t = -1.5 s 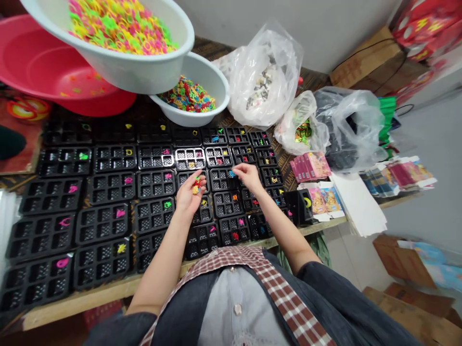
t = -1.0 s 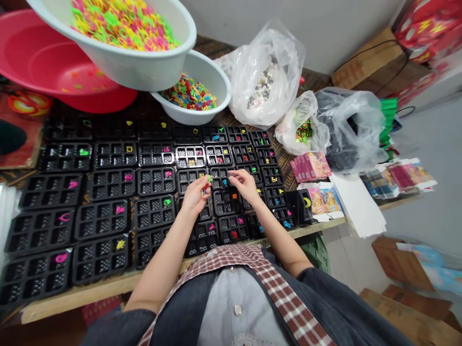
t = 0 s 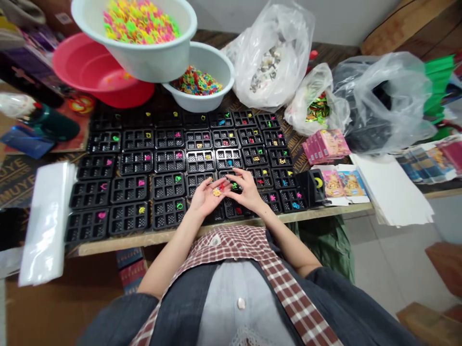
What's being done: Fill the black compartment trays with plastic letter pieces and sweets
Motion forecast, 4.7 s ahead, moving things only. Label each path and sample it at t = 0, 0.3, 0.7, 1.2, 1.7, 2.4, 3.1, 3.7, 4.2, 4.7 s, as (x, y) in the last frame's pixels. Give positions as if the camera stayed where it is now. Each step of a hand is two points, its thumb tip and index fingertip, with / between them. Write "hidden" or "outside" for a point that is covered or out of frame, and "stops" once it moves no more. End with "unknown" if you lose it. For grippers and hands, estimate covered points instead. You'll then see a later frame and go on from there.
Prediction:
handful of colourful plastic letters: (217, 192) (221, 198) (190, 191) (196, 203) (196, 197) (195, 188) (191, 186) (185, 176) hidden hidden
red plastic letter: hidden hidden (218, 202) (208, 217) stops
left hand: (212, 178)/(224, 176) (224, 190)/(227, 184) (193, 176)/(197, 180) (196, 200)/(199, 190) (198, 194)/(195, 194) (194, 183)/(192, 184) (193, 181)/(191, 178) (184, 165)/(182, 173) (179, 152)/(176, 145) (176, 151)/(173, 148)
right hand: (223, 191)/(224, 176) (227, 189)/(227, 191) (221, 197)/(221, 200) (202, 211)/(201, 202) (198, 196)/(198, 197) (201, 179)/(200, 181) (192, 181)/(189, 185) (196, 163)/(196, 164) (200, 141)/(197, 140) (196, 134)/(194, 134)

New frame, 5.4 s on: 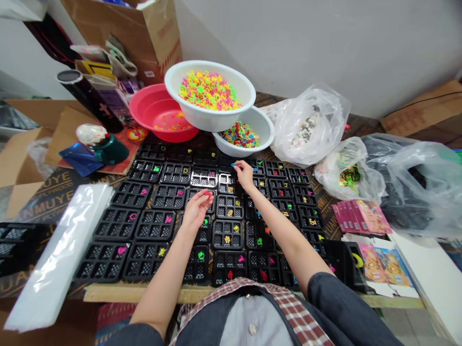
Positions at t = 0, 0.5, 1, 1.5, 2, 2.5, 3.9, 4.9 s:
handful of colourful plastic letters: hidden hidden hidden hidden hidden (244, 126) (231, 254) (186, 215)
red plastic letter: (209, 195) (203, 192) (204, 179) hidden hidden hidden hidden hidden
left hand: (209, 196)/(206, 190) (204, 190)/(200, 187) (205, 180)/(207, 181) (251, 142)/(251, 141) (254, 147)/(251, 137) (252, 120)/(250, 121) (237, 232)/(235, 237) (194, 197)/(195, 200)
right hand: (234, 165)/(232, 165) (279, 204)/(278, 198) (340, 276)/(333, 273) (351, 281)/(338, 272) (355, 281)/(340, 274) (353, 279)/(341, 274) (241, 254)/(234, 247) (191, 202)/(196, 204)

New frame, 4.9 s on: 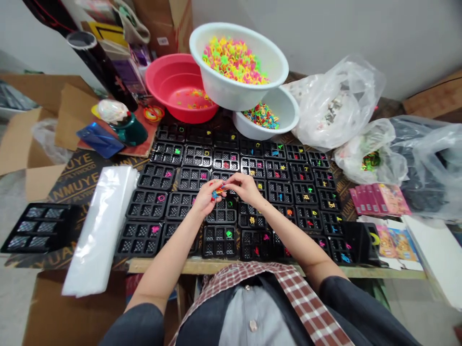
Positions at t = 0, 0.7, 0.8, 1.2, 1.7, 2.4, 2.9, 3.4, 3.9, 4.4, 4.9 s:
handful of colourful plastic letters: (216, 196) (200, 186) (197, 185) (195, 183) (192, 181) (200, 185) (209, 190) (217, 193) (223, 193) (210, 187) (205, 234)
red plastic letter: (224, 185) (216, 188) (216, 188) (216, 188) (216, 188) (225, 189) hidden hidden hidden (226, 189) (226, 189)
blue plastic letter: hidden (224, 188) (223, 188) (232, 153) (226, 143) stops
green plastic letter: hidden hidden hidden hidden hidden hidden (228, 187) (221, 216) stops
blue plastic letter: hidden hidden hidden hidden hidden hidden hidden hidden (230, 191) (221, 244) (220, 248)
left hand: (224, 178)/(223, 182) (204, 172)/(204, 174) (199, 170)/(200, 173) (196, 167)/(198, 168) (189, 168)/(194, 167) (203, 167)/(199, 178) (213, 172)/(214, 179) (218, 181)/(224, 178) (228, 186)/(227, 182) (212, 170)/(216, 175) (212, 221)/(213, 216)
right hand: (222, 183)/(225, 186) (225, 184)/(223, 186) (225, 185)/(223, 185) (235, 151)/(231, 152) (224, 154)/(223, 153) (225, 186)/(227, 189) (225, 190)/(222, 189) (227, 192)/(223, 183) (232, 187)/(229, 191) (218, 245)/(219, 245) (212, 224)/(206, 223)

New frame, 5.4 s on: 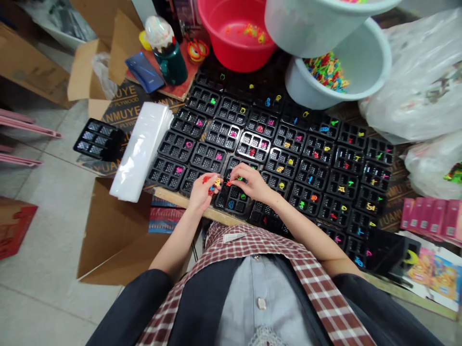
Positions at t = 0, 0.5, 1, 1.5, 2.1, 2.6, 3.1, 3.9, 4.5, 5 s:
handful of colourful plastic letters: (214, 186) (205, 185) (164, 182) (199, 179) (185, 176) (208, 129) (199, 129) (196, 133) (213, 129) (209, 132)
yellow plastic letter: hidden (218, 186) (197, 187) hidden hidden (196, 189) stops
red plastic letter: hidden hidden hidden hidden hidden (218, 118) (220, 139) stops
left hand: (220, 175)/(217, 176) (219, 181)/(213, 181) (152, 172)/(160, 167) (196, 166)/(203, 155) (171, 154)/(190, 157) (206, 108)/(214, 112) (200, 119)/(202, 110) (199, 119)/(200, 111) (211, 122)/(217, 112) (212, 114)/(214, 115)
right hand: (230, 181)/(230, 184) (217, 192)/(215, 186) (195, 186)/(192, 186) (203, 169)/(198, 171) (199, 160)/(199, 160) (220, 118)/(220, 121) (221, 127)/(220, 124) (230, 114)/(228, 116) (216, 124)/(212, 125) (237, 96)/(235, 104)

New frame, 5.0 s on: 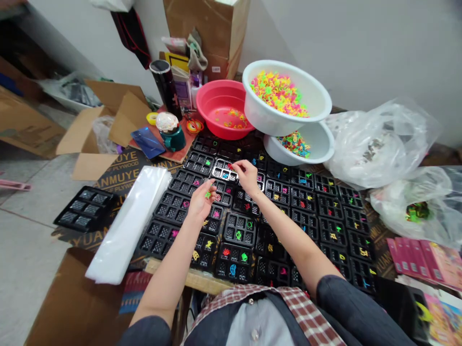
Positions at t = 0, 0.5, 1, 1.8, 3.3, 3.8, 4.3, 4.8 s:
handful of colourful plastic letters: (209, 194) (204, 190) (199, 190) (199, 190) (189, 184) (167, 186) (163, 188) (168, 188)
red plastic letter: (230, 166) (228, 154) (230, 153) (227, 145) hidden hidden hidden hidden
green plastic letter: hidden hidden hidden hidden (192, 176) (193, 169) (196, 168) (198, 167)
left hand: (211, 179)/(213, 180) (203, 175)/(210, 179) (191, 171)/(203, 183) (190, 171)/(201, 182) (183, 177)/(188, 172) (171, 180)/(164, 175) (161, 182)/(156, 178) (165, 181)/(162, 176)
right hand: (232, 164)/(231, 168) (228, 154)/(227, 152) (228, 154)/(228, 152) (229, 145)/(225, 146) (188, 184)/(186, 177) (190, 169)/(193, 172) (194, 167)/(193, 166) (198, 165)/(198, 168)

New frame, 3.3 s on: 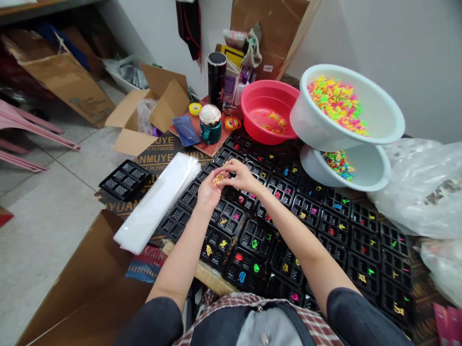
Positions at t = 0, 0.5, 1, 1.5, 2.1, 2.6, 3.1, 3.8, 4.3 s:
handful of colourful plastic letters: (218, 179) (197, 176) (193, 177) (198, 177) (130, 185) (170, 182) hidden hidden hidden
left hand: (214, 171)/(219, 167) (202, 171)/(196, 164) (193, 171)/(190, 165) (197, 171)/(195, 165) (123, 179)/(114, 172) (167, 175)/(164, 164) (180, 228)/(184, 221) (192, 232)/(197, 213) (240, 228)/(241, 217)
right hand: (217, 179)/(217, 171) (223, 164)/(224, 168) (225, 162)/(223, 162) (228, 161)/(227, 164) (196, 194)/(194, 197) (266, 224)/(262, 218) unknown

